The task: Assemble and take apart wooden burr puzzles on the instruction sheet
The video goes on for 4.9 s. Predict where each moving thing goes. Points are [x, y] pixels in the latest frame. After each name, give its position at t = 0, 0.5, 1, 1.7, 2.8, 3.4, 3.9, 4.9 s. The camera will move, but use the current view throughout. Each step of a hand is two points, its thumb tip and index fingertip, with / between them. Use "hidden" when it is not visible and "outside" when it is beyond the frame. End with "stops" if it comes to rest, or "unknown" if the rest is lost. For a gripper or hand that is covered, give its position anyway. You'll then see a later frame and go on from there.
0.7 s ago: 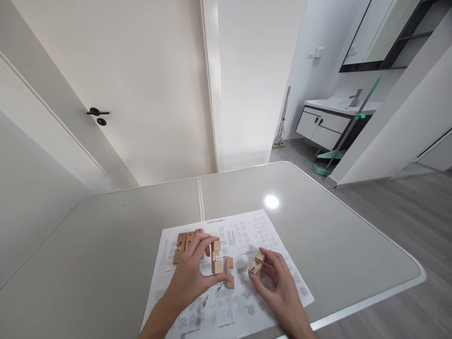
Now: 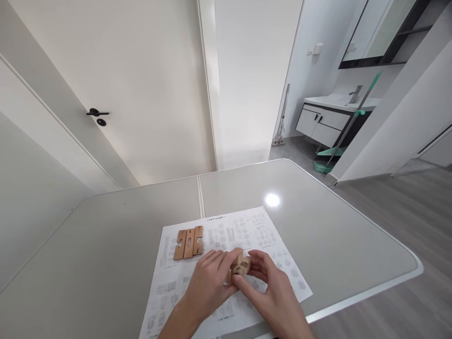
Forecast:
light notched wooden block: [237, 261] [242, 265] [244, 279] [242, 282] [219, 266] [219, 273] stops
light notched wooden block: [229, 267] [229, 267] [229, 267] [229, 267] [229, 267] [231, 268] [234, 272] [242, 290]
light notched wooden block with number mark: [242, 266] [241, 273] [243, 274] [242, 277] [251, 272] [256, 269] [255, 274] [242, 281]
left hand: [234, 271]/[244, 253] [245, 288]/[247, 259] [256, 308]/[248, 261] [253, 312]/[247, 264] [230, 280]/[222, 252] [238, 291]/[235, 257] [236, 295]/[235, 257] [244, 319]/[243, 273]
right hand: [239, 276]/[246, 255] [239, 281]/[242, 267] [255, 279]/[248, 277] [256, 285]/[246, 278] [262, 272]/[256, 278] [268, 271]/[262, 278] [264, 278]/[257, 272] [252, 285]/[249, 279]

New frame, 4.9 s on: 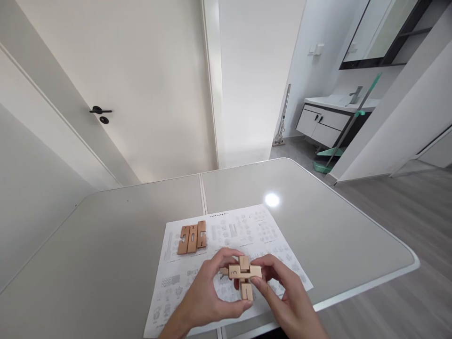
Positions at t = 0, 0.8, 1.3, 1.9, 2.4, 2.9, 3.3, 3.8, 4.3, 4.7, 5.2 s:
light notched wooden block: [224, 262] [224, 262] [224, 262] [240, 267] [243, 266] [246, 273] [247, 272] [244, 282] [246, 271] [245, 254] [236, 269]
light notched wooden block: [246, 280] [240, 289] [203, 285] [217, 268] [230, 271] [240, 280] [243, 283] [240, 285] [243, 269] [244, 258] [234, 277]
light notched wooden block with number mark: [245, 272] [239, 279] [201, 277] [214, 260] [227, 264] [237, 270] [239, 273] [235, 281] [238, 267] [239, 256] [228, 272]
left hand: [248, 306]/[246, 264] [239, 319]/[239, 269] [207, 299]/[200, 268] [222, 280]/[212, 251] [235, 286]/[227, 255] [243, 296]/[239, 260] [252, 302]/[244, 265] [245, 308]/[244, 266] [238, 295]/[235, 249] [225, 284]/[219, 252] [242, 293]/[235, 255]
right hand: [255, 275]/[252, 270] [248, 282]/[246, 276] [228, 279]/[228, 268] [239, 276]/[235, 271] [257, 258]/[237, 267] [253, 263]/[245, 259] [249, 272]/[243, 260] [249, 272]/[247, 288] [254, 258]/[254, 279] [252, 246]/[255, 272] [241, 260]/[245, 287]

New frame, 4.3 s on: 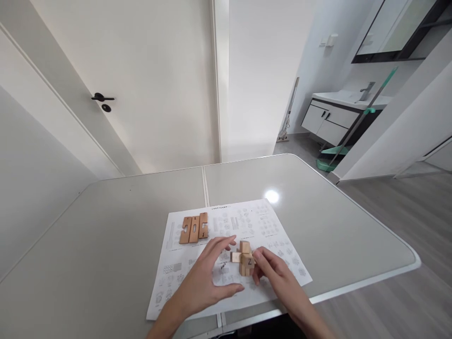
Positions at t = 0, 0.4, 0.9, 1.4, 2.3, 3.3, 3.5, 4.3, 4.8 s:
light notched wooden block: [249, 261] [249, 245] [239, 258] [250, 234] [261, 210] stops
light notched wooden block: [244, 259] [246, 249] [236, 267] [249, 241] [260, 212] stops
light notched wooden block with number mark: [240, 257] [241, 247] [230, 262] [245, 237] [259, 211] stops
brown wooden slat with side notch: [185, 230] [185, 230] [185, 230] [185, 230] hidden [224, 256] [223, 256] [221, 250] [221, 250]
brown wooden slat with center slot: [194, 229] [194, 229] [194, 229] [194, 229] [194, 231] [234, 257] [234, 258] [239, 251] [241, 248]
brown wooden slat with side notch: [203, 225] [203, 225] [203, 225] [203, 225] [202, 228] [244, 255] [244, 256] [261, 260] [250, 264]
left hand: [238, 284]/[237, 240] [226, 273]/[221, 242] [243, 282]/[236, 246] [221, 260]/[213, 231] [209, 241]/[204, 216] [228, 266]/[226, 243] [226, 263]/[224, 250] [234, 255]/[235, 256] [232, 258]/[240, 250]
right hand: [256, 249]/[255, 269] [254, 238]/[256, 263] [243, 251]/[246, 277] [258, 231]/[262, 253] [267, 207]/[271, 219] [244, 267]/[249, 264] [243, 269]/[249, 265] [265, 266]/[265, 272] [258, 271]/[254, 280]

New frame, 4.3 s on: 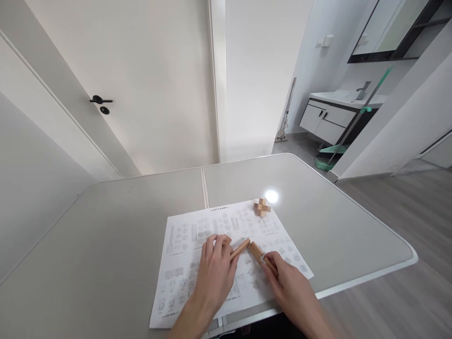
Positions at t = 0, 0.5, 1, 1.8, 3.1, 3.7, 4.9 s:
brown wooden slat with side notch: [225, 242] [225, 242] [225, 242] [225, 242] [225, 242] [225, 242] [216, 254]
brown wooden slat with center slot: [239, 250] [241, 246] [240, 254] [235, 257] [239, 266] [238, 265] [197, 273]
brown wooden slat with side notch: [261, 258] [250, 262] [252, 266] [244, 269] [239, 265] [233, 264] [194, 286]
left hand: [234, 254]/[235, 255] [233, 256]/[240, 249] [232, 270]/[238, 257] [221, 271]/[227, 266] [227, 280]/[232, 276] [229, 273]/[230, 264] [187, 264]/[201, 269]
right hand: [265, 264]/[265, 270] [258, 269]/[254, 278] [261, 272]/[256, 279] [251, 274]/[244, 287] [248, 275]/[238, 285] [240, 275]/[233, 283] [229, 255]/[225, 251]

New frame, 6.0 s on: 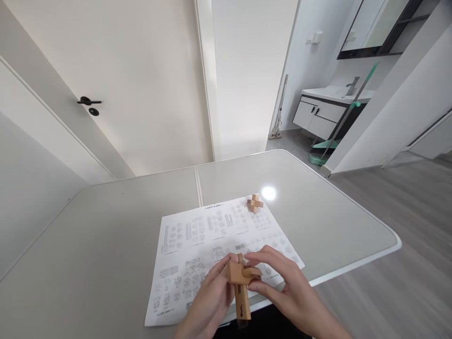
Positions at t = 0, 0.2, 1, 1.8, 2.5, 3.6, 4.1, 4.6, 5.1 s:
brown wooden slat with side notch: [244, 274] [237, 280] [207, 299] [228, 287] [263, 215] [262, 199] stops
brown wooden slat with center slot: [242, 283] [232, 289] [188, 313] [221, 295] [264, 214] [262, 202] stops
brown wooden slat with side notch: [242, 296] [230, 305] [181, 327] [215, 302] [263, 215] [262, 201] stops
left hand: [235, 255]/[243, 258] [231, 258]/[241, 267] [218, 268]/[226, 273] [230, 251]/[239, 266] [166, 269]/[164, 260] [162, 261]/[161, 248] unknown
right hand: [251, 279]/[243, 266] [245, 284]/[242, 271] [230, 301]/[232, 301] [250, 296]/[246, 276] [274, 228]/[273, 223] [279, 239]/[279, 233] [278, 238]/[278, 240] [282, 236]/[282, 236] [287, 239]/[289, 237]

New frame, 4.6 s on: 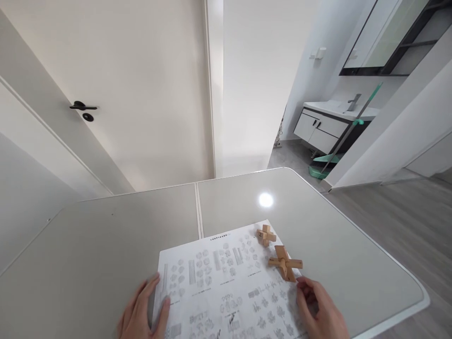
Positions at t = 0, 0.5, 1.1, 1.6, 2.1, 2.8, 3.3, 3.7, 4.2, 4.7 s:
light notched wooden block: [266, 235] [266, 235] [266, 235] [266, 235] [266, 235] [274, 231] [236, 239] [229, 253] [221, 256] [222, 255]
light notched wooden block: [266, 236] [266, 236] [266, 236] [266, 236] [266, 236] [274, 231] [235, 242] [229, 255] [223, 254] [221, 254]
light notched wooden block with number mark: [265, 235] [265, 235] [265, 235] [265, 235] [265, 235] [273, 232] [234, 242] [227, 252] [218, 255] [219, 256]
left hand: [164, 301]/[158, 279] [178, 289]/[173, 268] [177, 287]/[168, 269] [177, 287]/[171, 269] [177, 289]/[170, 270] [175, 291]/[171, 272] [194, 287]/[195, 270] [220, 251]/[233, 248] [220, 254]/[228, 250] [213, 253]/[219, 243]
right hand: [302, 288]/[300, 283] [307, 288]/[306, 282] [309, 289]/[309, 283] [311, 289]/[310, 284] unknown

